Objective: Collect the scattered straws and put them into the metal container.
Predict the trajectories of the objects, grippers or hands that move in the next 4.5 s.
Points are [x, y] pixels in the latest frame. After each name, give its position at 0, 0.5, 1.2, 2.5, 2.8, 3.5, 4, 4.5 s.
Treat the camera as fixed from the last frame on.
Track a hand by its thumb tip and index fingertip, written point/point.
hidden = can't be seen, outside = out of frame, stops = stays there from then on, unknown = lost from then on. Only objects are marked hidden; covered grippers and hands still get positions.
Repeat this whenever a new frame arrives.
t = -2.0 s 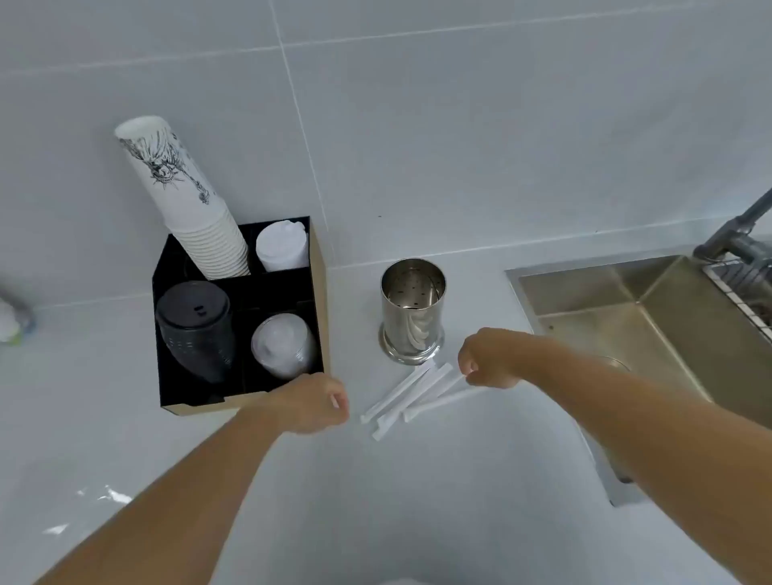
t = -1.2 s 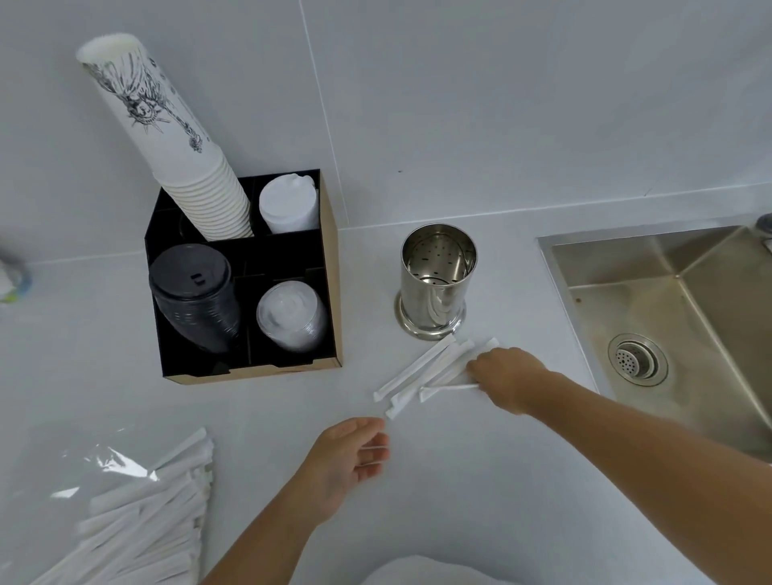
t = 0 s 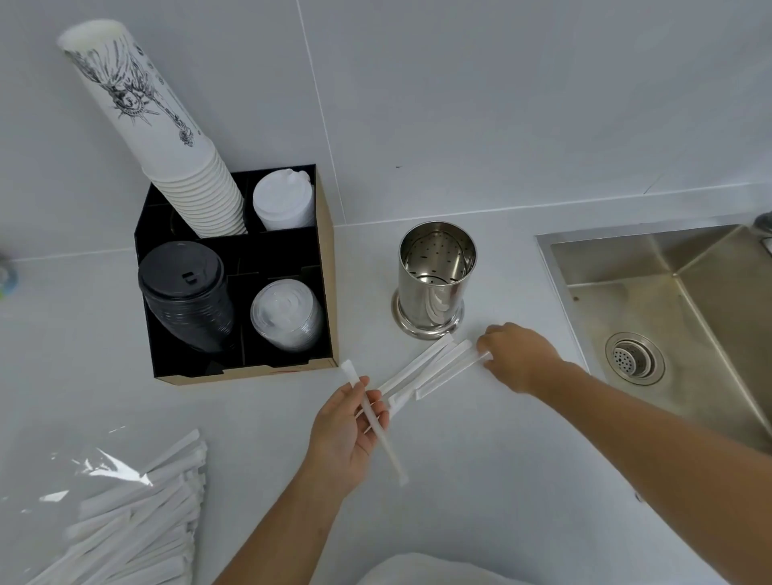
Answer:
white paper-wrapped straw: [375, 422] [362, 430] [382, 413] [365, 421] [364, 414] [343, 427] [343, 431] [353, 429]
white paper-wrapped straw: [455, 373] [450, 386] [380, 408] [366, 421] [365, 414] [344, 427] [344, 431] [353, 428]
white paper-wrapped straw: [431, 374] [431, 374] [431, 374] [383, 378] [351, 421] [341, 428] [341, 432] [351, 430]
pair of white paper-wrapped straws: [413, 368] [413, 368] [413, 368] [413, 368] [413, 368] [408, 376] [415, 378] [406, 389]
left hand: [370, 382]/[376, 381] [355, 389]/[363, 388] [372, 373]/[381, 374] [322, 368]/[362, 376] [334, 372]/[361, 375] [326, 389]/[345, 387] [327, 394]/[345, 391] [331, 385]/[356, 388]
right hand: [487, 354]/[477, 346] [489, 389]/[493, 394] [408, 426]/[408, 432] [420, 428]/[426, 430] [394, 440]/[395, 443] [429, 368]/[418, 365] [435, 379]/[425, 372] [408, 393]/[407, 391]

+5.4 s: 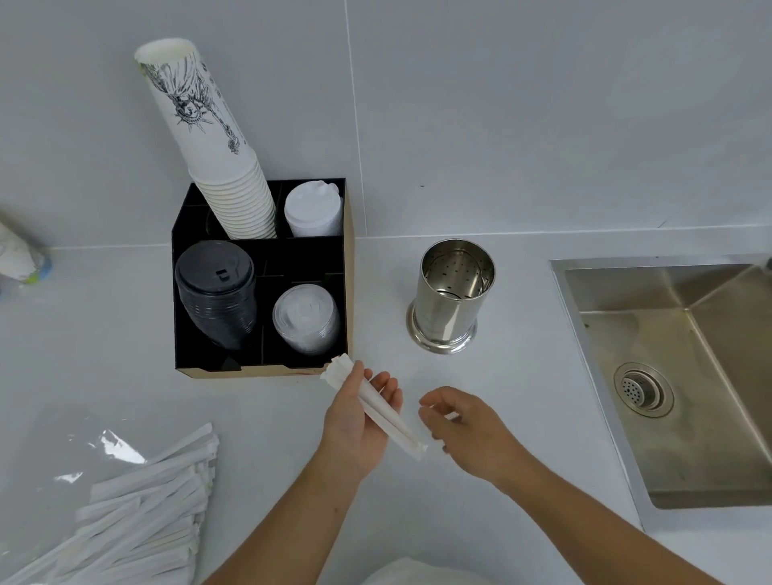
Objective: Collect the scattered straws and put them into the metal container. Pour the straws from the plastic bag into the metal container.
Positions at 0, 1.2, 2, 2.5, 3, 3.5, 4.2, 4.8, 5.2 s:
white paper-wrapped straw: [375, 408] [464, 283] [483, 266] hidden hidden hidden hidden hidden hidden
white paper-wrapped straw: [375, 408] [464, 283] [483, 266] hidden hidden hidden hidden hidden hidden
white paper-wrapped straw: [375, 408] [464, 283] [483, 266] hidden hidden hidden hidden hidden hidden
pair of white paper-wrapped straws: [375, 408] [467, 282] [486, 264] hidden hidden hidden hidden hidden hidden
clear plastic bag: [106, 501] [106, 501] [106, 501] [106, 501] [106, 501] [106, 501] [106, 501] outside outside
large bunch of wrapped straws: [142, 516] [142, 516] [142, 516] [142, 516] [142, 516] [142, 516] [142, 516] [149, 538] [141, 535]
left hand: [369, 364]/[379, 376] [410, 301]/[415, 299] [474, 278]/[482, 276] [459, 297]/[465, 293] [436, 285]/[443, 279] [216, 385]/[240, 379] outside outside outside
right hand: [421, 408]/[417, 408] [513, 264]/[513, 250] [497, 250]/[483, 248] [474, 296]/[458, 282] [514, 275]/[501, 268] [470, 308]/[435, 320] [246, 455]/[245, 464] [181, 497]/[188, 517] [185, 480]/[187, 502]

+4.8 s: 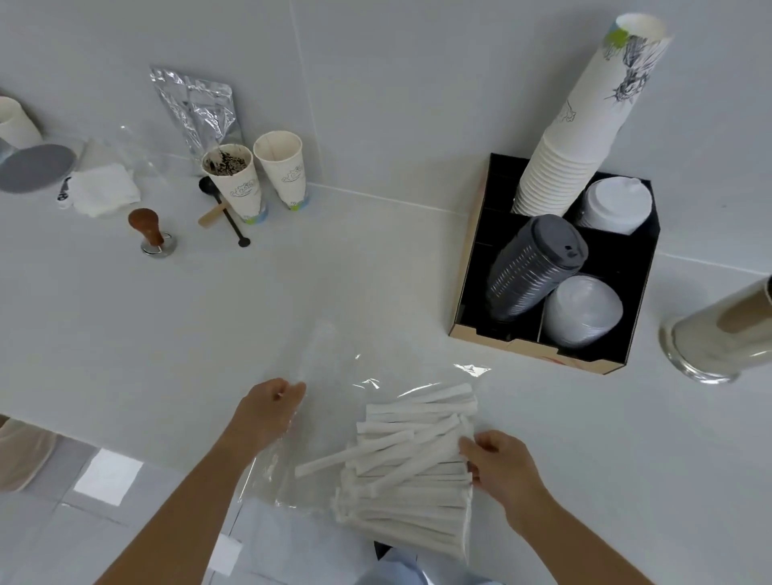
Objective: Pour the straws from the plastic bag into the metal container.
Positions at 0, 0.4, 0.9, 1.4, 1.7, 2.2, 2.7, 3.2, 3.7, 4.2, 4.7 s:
clear plastic bag: [368, 444] [381, 451] [567, 509] outside outside outside outside outside outside outside outside
large bunch of wrapped straws: [410, 468] [416, 464] [559, 517] [749, 562] outside outside outside outside outside outside outside
left hand: [301, 385]/[292, 408] [300, 391]/[288, 416] [430, 425]/[425, 448] [592, 458]/[589, 484] [643, 463]/[633, 486] [662, 473]/[642, 448] [666, 414]/[663, 388] [666, 399]/[666, 407] [671, 417]/[676, 409] [651, 415]/[649, 419] [656, 434]/[653, 447]
right hand: [460, 442]/[466, 463] [481, 430]/[478, 450] [639, 485]/[631, 499] outside outside outside [729, 496]/[715, 470] [682, 454]/[705, 427] [680, 456]/[704, 427] [679, 505]/[698, 478] [680, 511]/[699, 482]

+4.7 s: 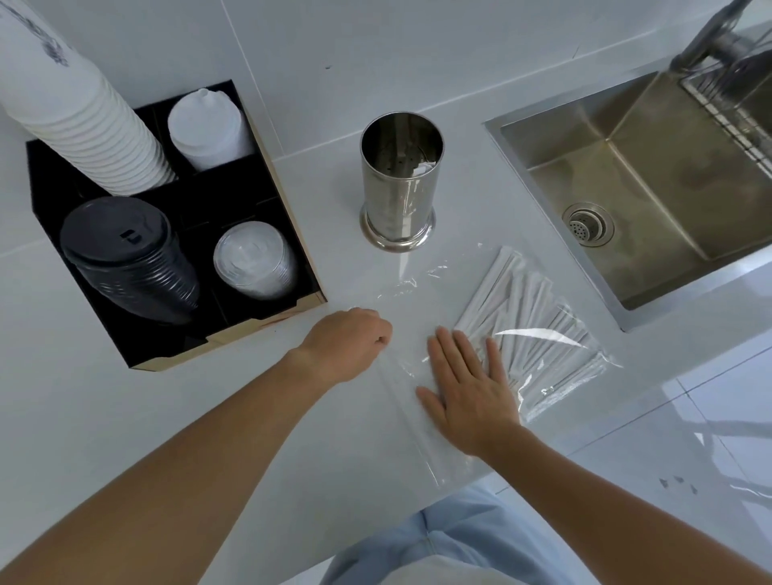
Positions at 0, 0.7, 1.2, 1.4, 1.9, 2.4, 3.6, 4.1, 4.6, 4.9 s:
clear plastic bag: [482, 356] [466, 361] [461, 357] [464, 349] [460, 345] [471, 351] [475, 351] [463, 340] [423, 291] [394, 215]
large bunch of wrapped straws: [528, 332] [530, 328] [527, 326] [525, 326] [528, 328] [532, 344] [531, 346] [520, 345] [503, 304] [495, 238]
left hand: [376, 335]/[378, 348] [381, 370]/[385, 378] [363, 399]/[379, 379] [383, 400]/[398, 389] [343, 401]/[351, 388] [384, 439]/[356, 426] [475, 410]/[482, 406] [435, 386]/[440, 378] [360, 347]/[368, 334] [290, 273]/[307, 263]
right hand: [421, 385]/[436, 342] [463, 390]/[458, 358] [475, 396]/[471, 369] [473, 399]/[471, 369] [484, 378]/[476, 361] [500, 300]/[480, 284] [473, 267]/[447, 260] [491, 241]/[506, 248] [519, 179]/[512, 193] [563, 29]/[554, 72]

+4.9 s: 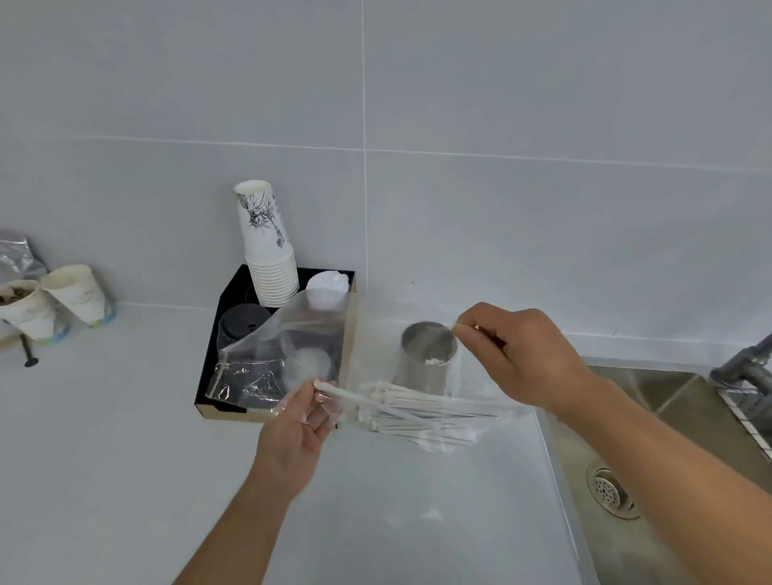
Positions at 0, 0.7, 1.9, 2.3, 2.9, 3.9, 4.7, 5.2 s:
clear plastic bag: [374, 374] [392, 272] [530, 327] [501, 321] [543, 306] [571, 316] [576, 324] [557, 318]
large bunch of wrapped straws: [428, 415] [440, 345] [535, 380] [513, 369] [534, 355] [594, 375] [588, 382] [569, 371]
left hand: [313, 383]/[324, 382] [286, 266]/[308, 269] [461, 318]/[498, 321] [451, 316]/[475, 316] [460, 304]/[486, 307] [432, 313]/[444, 329] [496, 335]/[536, 334] [482, 331]/[519, 326]
right hand: [462, 323]/[464, 338] [465, 164]/[475, 202] [573, 159]/[575, 184] [650, 219]/[658, 203] [593, 297]/[591, 296] [658, 309]/[662, 303] [660, 290]/[635, 306] [665, 267]/[612, 281]

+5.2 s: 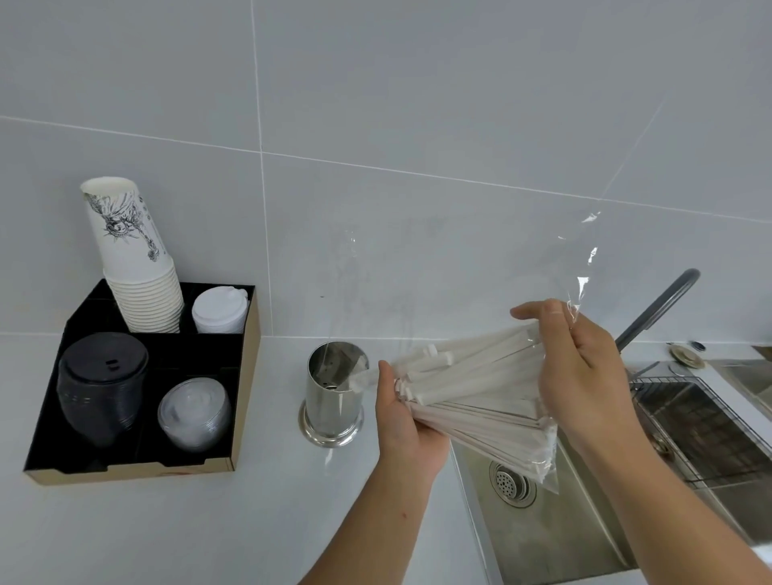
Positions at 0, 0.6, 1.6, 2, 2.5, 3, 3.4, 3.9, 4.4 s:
clear plastic bag: [464, 344] [459, 341] [421, 324] [412, 314] [394, 299] [384, 291] [380, 291] [375, 274] [365, 262]
large bunch of wrapped straws: [476, 398] [474, 397] [446, 396] [452, 388] [434, 368] [426, 364] [418, 361] [345, 362] [336, 365]
left hand: [393, 357]/[429, 348] [388, 361]/[417, 356] [366, 362]/[384, 363] [368, 361]/[387, 353] [361, 361]/[395, 358] [379, 356]/[410, 355] [375, 359]/[400, 352] [383, 361]/[394, 369] [387, 355]/[401, 353]
right hand: [557, 299]/[513, 311] [537, 297]/[497, 307] [483, 267]/[447, 281] [478, 259]/[443, 271] [433, 219]/[409, 242] [415, 213]/[409, 247] [414, 205]/[423, 236] [391, 190]/[395, 222] [413, 291]/[385, 237]

